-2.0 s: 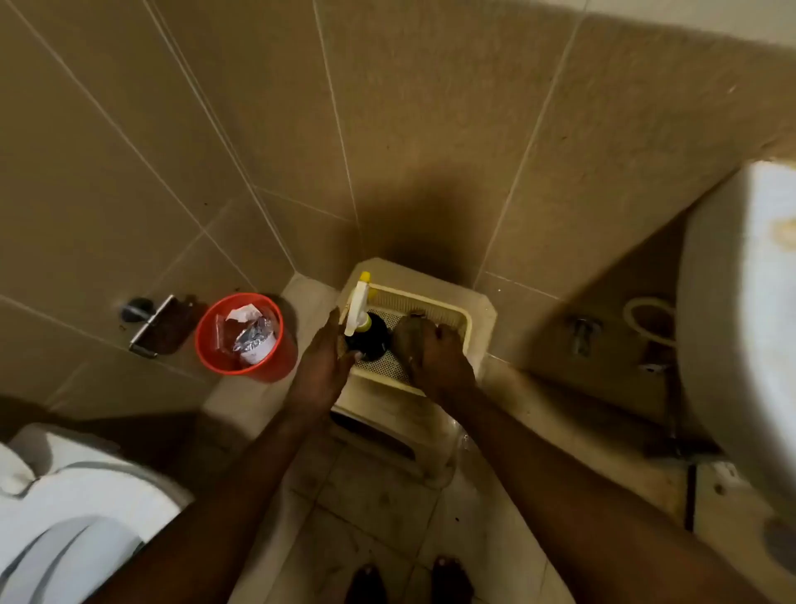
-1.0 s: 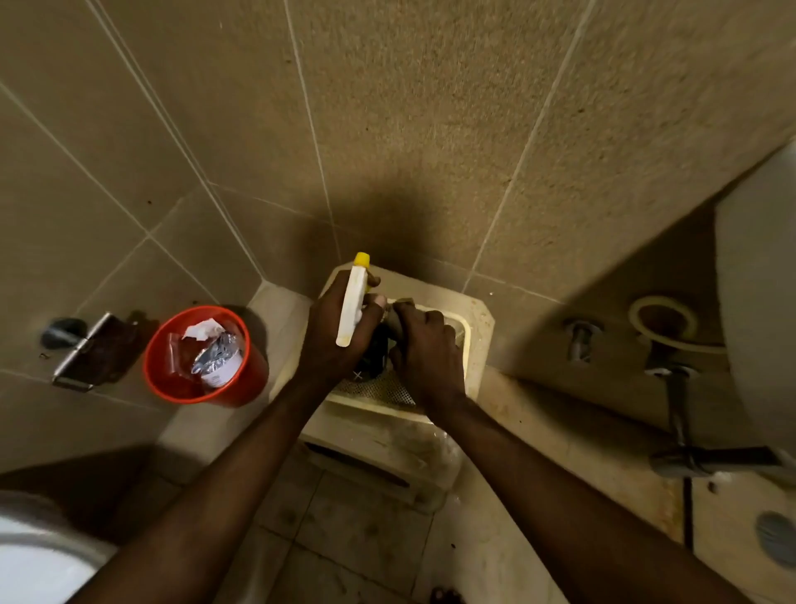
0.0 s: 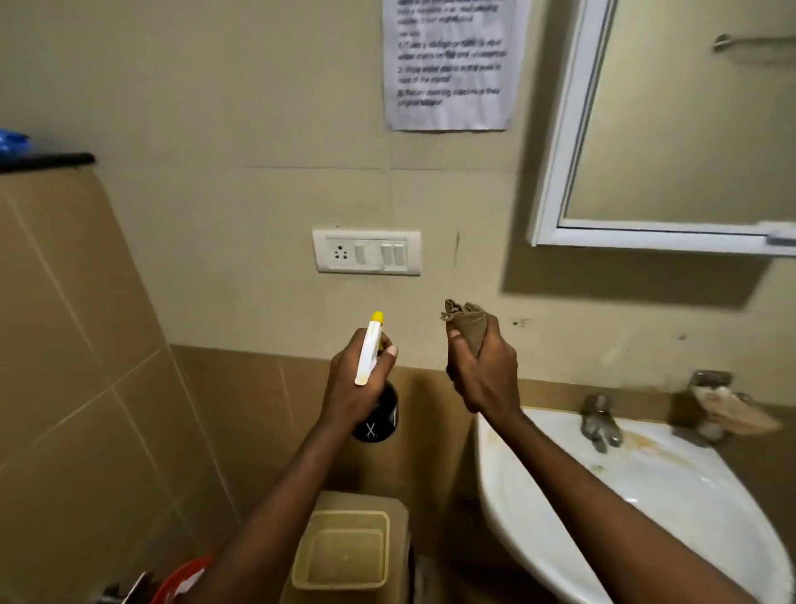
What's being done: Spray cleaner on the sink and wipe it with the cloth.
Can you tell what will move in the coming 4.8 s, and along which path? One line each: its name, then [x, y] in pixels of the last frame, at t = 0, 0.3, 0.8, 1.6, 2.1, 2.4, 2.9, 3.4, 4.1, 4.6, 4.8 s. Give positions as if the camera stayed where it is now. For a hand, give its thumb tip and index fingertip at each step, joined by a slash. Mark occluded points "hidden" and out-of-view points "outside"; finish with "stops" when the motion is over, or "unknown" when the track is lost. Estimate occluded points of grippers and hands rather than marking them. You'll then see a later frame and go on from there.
black spray bottle with white and yellow nozzle: [374, 389] [527, 418] [716, 540] [700, 525] [687, 510] [693, 510] [659, 503] [649, 493] [642, 493] [648, 493] [637, 492]
brown folded cloth: [466, 330] [639, 366] outside outside [745, 466] [746, 475] [648, 435] [623, 430] [651, 452] [652, 448] [619, 430]
left hand: [392, 349]/[389, 350] [548, 372]/[541, 373] [747, 492]/[727, 485] [720, 484]/[702, 489] [689, 475]/[683, 487] [693, 475]/[685, 492] [655, 470]/[653, 481] [642, 465]/[648, 471] [644, 464]/[639, 475] [647, 466]/[646, 473] [638, 465]/[635, 472]
right hand: [456, 329]/[466, 310] [630, 360]/[634, 353] outside [792, 477]/outside [740, 472]/[742, 458] [740, 479]/[740, 462] [647, 444]/[651, 426] [620, 442]/[618, 422] [665, 469]/[639, 446] [660, 462]/[642, 437] [619, 438]/[609, 422]

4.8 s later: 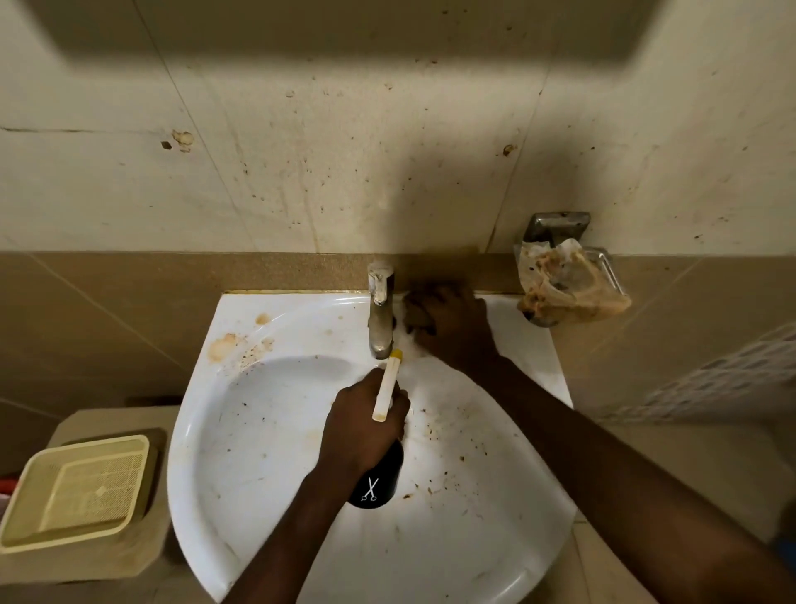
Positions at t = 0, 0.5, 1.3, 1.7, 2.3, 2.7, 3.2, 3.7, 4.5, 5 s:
black spray bottle with white and yellow nozzle: [377, 445] [392, 439] [392, 457] [397, 444] [432, 454] [431, 467] [396, 465] [396, 470] [424, 473] [427, 480]
brown folded cloth: [423, 315] [450, 314] [457, 355] [509, 358] [515, 350] [521, 396] [484, 383] [488, 387] [536, 401] [528, 439]
left hand: [402, 390]/[399, 399] [419, 385]/[413, 399] [423, 403]/[414, 417] [425, 391]/[421, 401] [468, 408]/[458, 416] [469, 426]/[454, 434] [432, 417]/[416, 430] [436, 414]/[421, 416] [470, 431]/[453, 429] [477, 437]/[459, 428]
right hand: [416, 331]/[414, 303] [444, 325]/[443, 299] [466, 378]/[435, 352] [509, 373]/[493, 343] [513, 368]/[502, 336] [527, 421]/[509, 395] [499, 384]/[477, 372] [496, 383]/[481, 375] [534, 420]/[527, 383] [533, 467]/[531, 437]

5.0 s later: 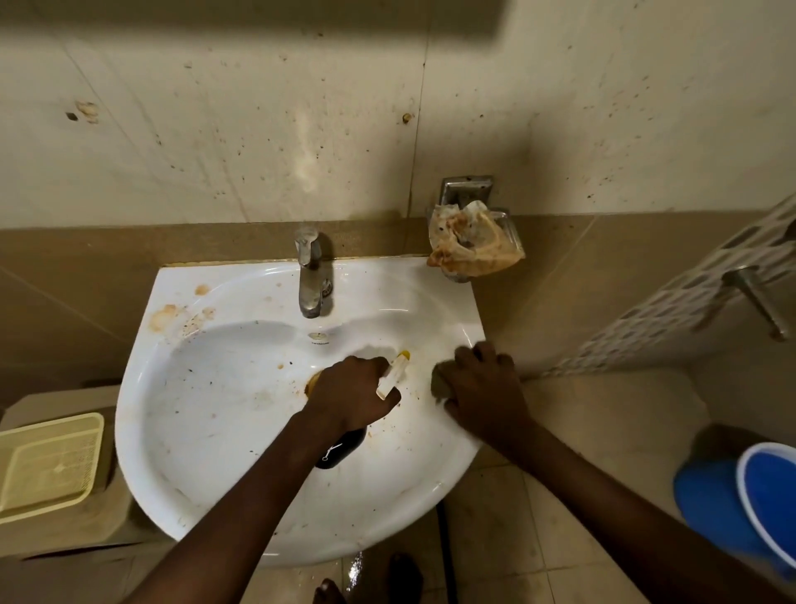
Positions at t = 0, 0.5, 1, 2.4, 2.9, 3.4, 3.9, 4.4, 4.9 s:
black spray bottle with white and yellow nozzle: [356, 420] [327, 430] [307, 448] [335, 445] [317, 469] [280, 485] [267, 490] [287, 495] [293, 493]
brown folded cloth: [449, 381] [437, 375] [436, 365] [436, 438] [408, 453] [390, 455] [391, 458] [433, 398] [431, 432]
left hand: [398, 380]/[386, 374] [367, 379]/[352, 372] [351, 397]/[339, 386] [382, 414]/[374, 394] [372, 440]/[367, 415] [339, 449]/[330, 430] [326, 458]/[315, 433] [347, 466]/[335, 447] [350, 470]/[340, 450]
right hand: [453, 404]/[452, 379] [452, 389]/[452, 375] [441, 389]/[447, 382] [434, 465]/[449, 453] [415, 492]/[424, 465] [386, 451]/[399, 435] [386, 472]/[386, 447] [442, 420]/[450, 396] [421, 442]/[425, 416]

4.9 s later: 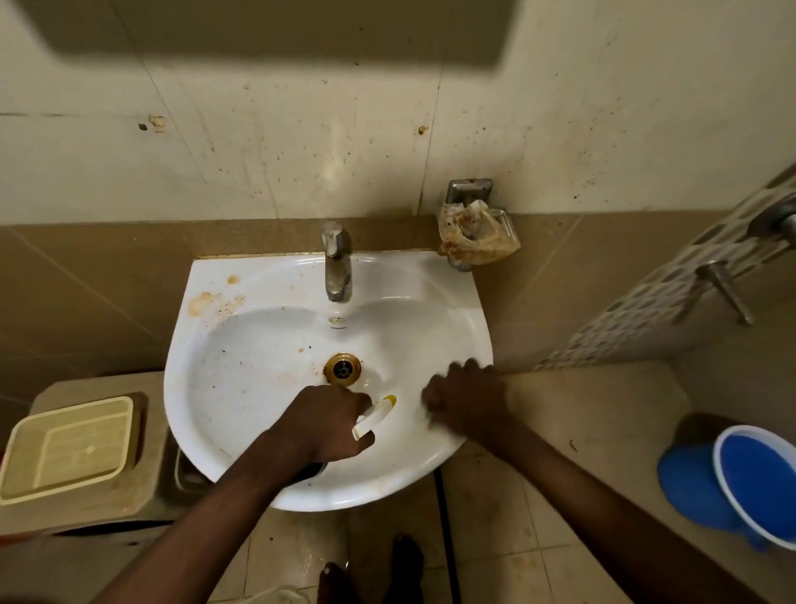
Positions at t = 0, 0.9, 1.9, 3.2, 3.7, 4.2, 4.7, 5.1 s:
black spray bottle with white and yellow nozzle: [327, 445] [341, 421] [324, 439] [196, 454] [260, 420] [234, 423] [244, 418] [266, 426]
brown folded cloth: [440, 400] [398, 432] [448, 372] [416, 413] [388, 423] [330, 430] [348, 446] [414, 427]
left hand: [376, 425]/[365, 411] [387, 391]/[372, 376] [385, 427]/[363, 415] [235, 458]/[267, 427] [314, 420]/[325, 392] [273, 422]/[276, 408] [289, 419]/[292, 393] [314, 443]/[320, 415]
right hand: [431, 408]/[434, 387] [402, 436]/[412, 420] [457, 399]/[461, 388] [407, 415]/[433, 401] [391, 444]/[384, 399] [312, 431]/[326, 413] [357, 451]/[359, 428] [411, 442]/[426, 418]

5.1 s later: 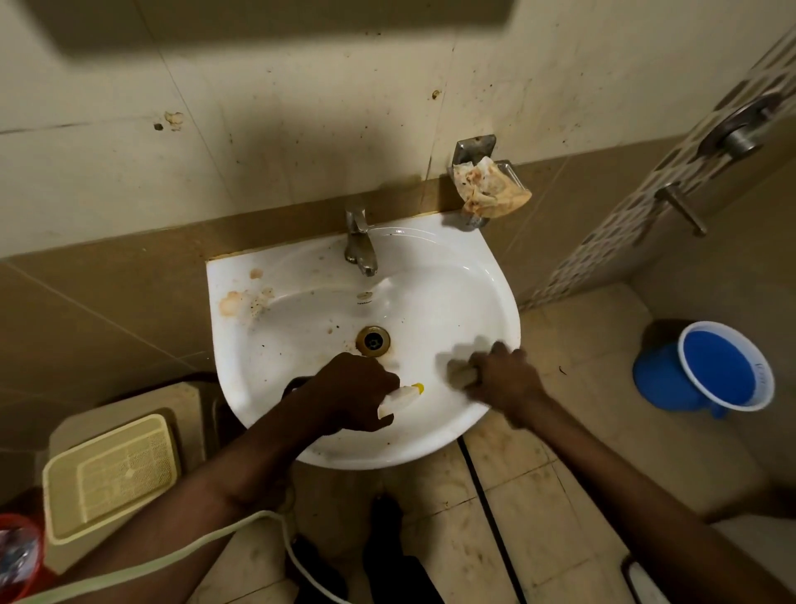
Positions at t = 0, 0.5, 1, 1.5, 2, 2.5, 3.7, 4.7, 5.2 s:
black spray bottle with white and yellow nozzle: [346, 400] [336, 418] [289, 442] [246, 472] [184, 471] [176, 475] [206, 442] [259, 406] [227, 423]
brown folded cloth: [465, 375] [434, 404] [413, 408] [412, 407] [388, 458] [368, 475] [394, 429] [396, 364] [389, 435]
left hand: [395, 404]/[390, 380] [390, 421]/[383, 399] [345, 439]/[349, 408] [297, 472]/[302, 448] [233, 464]/[238, 451] [226, 474]/[237, 455] [250, 442]/[253, 424] [304, 399]/[309, 379] [276, 420]/[282, 406]
right hand: [468, 387]/[473, 365] [436, 419]/[448, 397] [412, 422]/[431, 405] [406, 409]/[426, 409] [404, 474]/[382, 436] [378, 486]/[358, 448] [385, 453]/[394, 416] [403, 372]/[403, 358] [392, 438]/[375, 435]

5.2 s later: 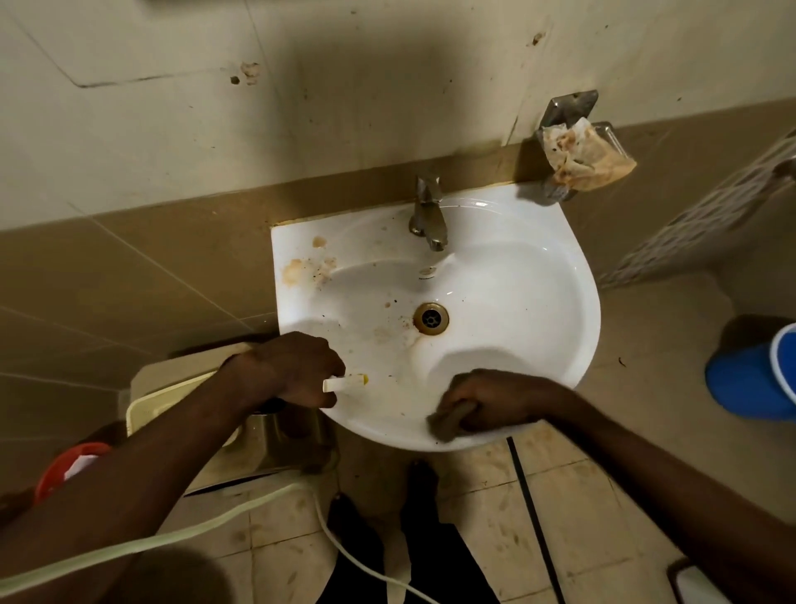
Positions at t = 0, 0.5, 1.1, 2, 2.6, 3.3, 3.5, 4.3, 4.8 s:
black spray bottle with white and yellow nozzle: [294, 392] [262, 385] [237, 367] [184, 330] [209, 314] [232, 310] [233, 312] [202, 326] [197, 282]
brown folded cloth: [451, 420] [423, 377] [338, 377] [313, 389] [300, 333] [371, 396] [393, 329] [332, 395] [267, 324]
left hand: [341, 394]/[345, 379] [308, 385]/[309, 377] [282, 379]/[298, 358] [252, 339]/[237, 331] [269, 327]/[257, 321] [287, 314]/[278, 313] [287, 321]/[272, 313] [268, 326]/[263, 322] [258, 268]/[252, 265]
right hand: [455, 424]/[436, 418] [426, 387]/[419, 377] [342, 396]/[331, 375] [312, 394]/[313, 371] [295, 346]/[303, 339] [375, 398]/[373, 391] [395, 343]/[399, 322] [335, 394]/[325, 387] [240, 331]/[282, 319]

